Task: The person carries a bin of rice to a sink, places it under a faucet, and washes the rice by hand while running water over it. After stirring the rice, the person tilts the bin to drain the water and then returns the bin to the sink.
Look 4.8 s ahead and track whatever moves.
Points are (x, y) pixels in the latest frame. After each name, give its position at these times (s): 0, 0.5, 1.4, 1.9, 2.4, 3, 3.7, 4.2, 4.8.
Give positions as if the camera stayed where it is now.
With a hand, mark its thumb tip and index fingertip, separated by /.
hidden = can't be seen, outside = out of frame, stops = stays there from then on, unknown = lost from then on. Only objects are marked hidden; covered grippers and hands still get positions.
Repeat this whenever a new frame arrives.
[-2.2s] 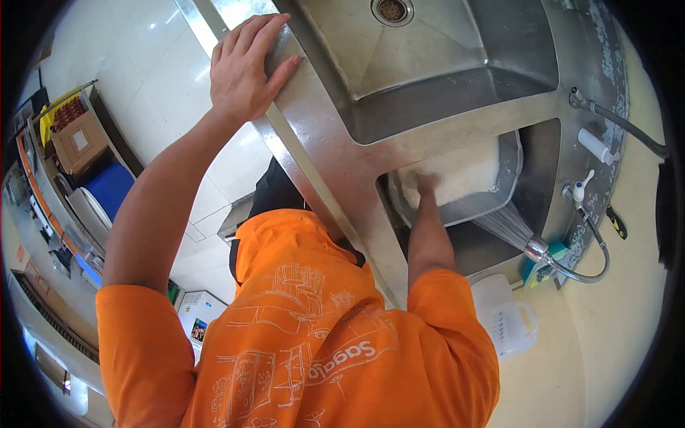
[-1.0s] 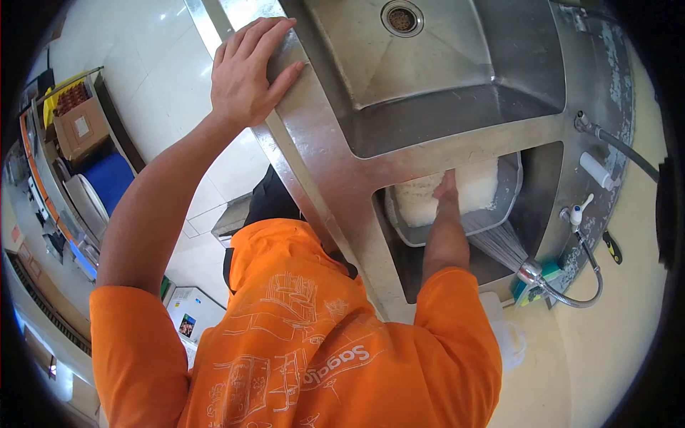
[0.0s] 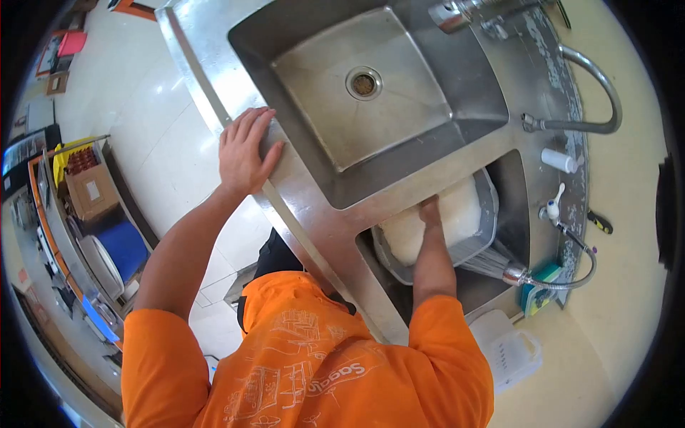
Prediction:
flexible chrome faucet with spray head: (538, 284) (538, 284) (538, 284) (538, 284) (538, 284) (538, 284) (538, 284) (542, 268) (552, 239)
left hand: (277, 143)/(272, 113) (276, 150)/(266, 117) (273, 153)/(263, 119) (257, 165)/(243, 135) (197, 212)/(194, 202) (194, 245)/(199, 237) (204, 225)/(211, 218) (203, 228)/(210, 222) (213, 236)/(218, 229)
right hand: (413, 198)/(415, 192) (408, 205)/(412, 201) (418, 161)/(427, 155) (467, 207)/(452, 188) (474, 260)/(465, 230) (499, 256)/(492, 233) (499, 258)/(490, 240) (536, 252)/(545, 245) (532, 221)/(534, 222)

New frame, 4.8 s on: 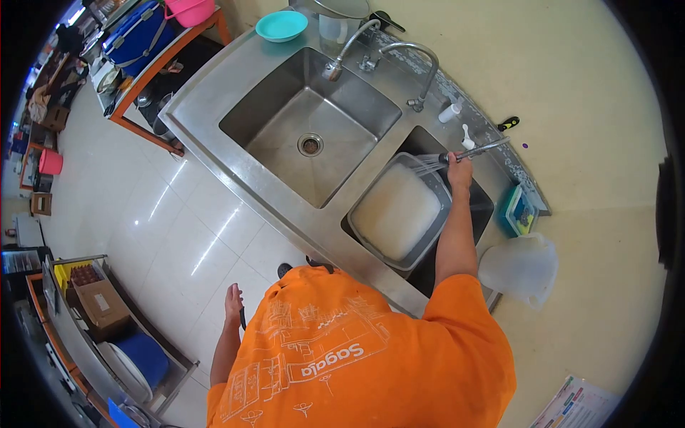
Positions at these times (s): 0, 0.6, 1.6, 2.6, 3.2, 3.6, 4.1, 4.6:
flexible chrome faucet with spray head: (471, 153) (487, 171) (475, 172) (480, 177) stops
left hand: (234, 285)/(236, 284) (238, 298)/(241, 297) (236, 284)/(239, 286) (236, 286)/(239, 286) (234, 292)/(237, 291) (232, 289)/(232, 288) (237, 293)/(233, 293) (234, 276)/(232, 276)
right hand: (451, 154)/(456, 156) (471, 178)/(478, 176) (463, 172)/(460, 179) (459, 196)/(442, 187) (442, 185)/(435, 184) (468, 151)/(468, 144) (474, 132)/(472, 128) (413, 202)/(411, 197)

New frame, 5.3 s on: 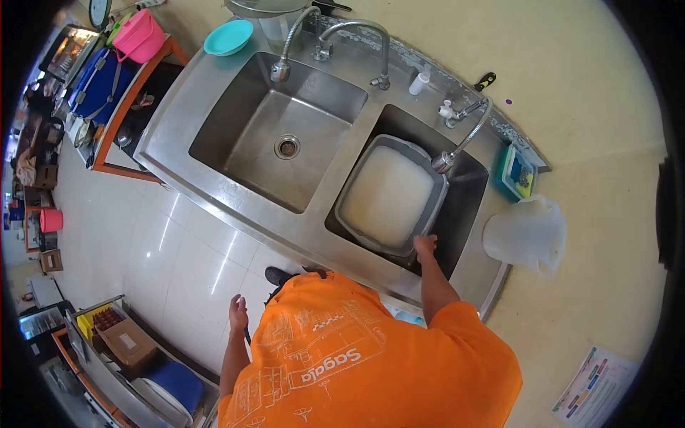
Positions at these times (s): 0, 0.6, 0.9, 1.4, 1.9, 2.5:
left hand: (242, 297)/(240, 294) (241, 310)/(237, 307) (247, 301)/(242, 298) (240, 286)/(235, 282) (235, 260)/(231, 255) (224, 246)/(222, 241)
right hand: (415, 238)/(421, 236) (421, 240)/(421, 241) (398, 236)/(399, 241) (395, 237)/(397, 242) (407, 242)/(405, 243) (401, 243)/(400, 242)

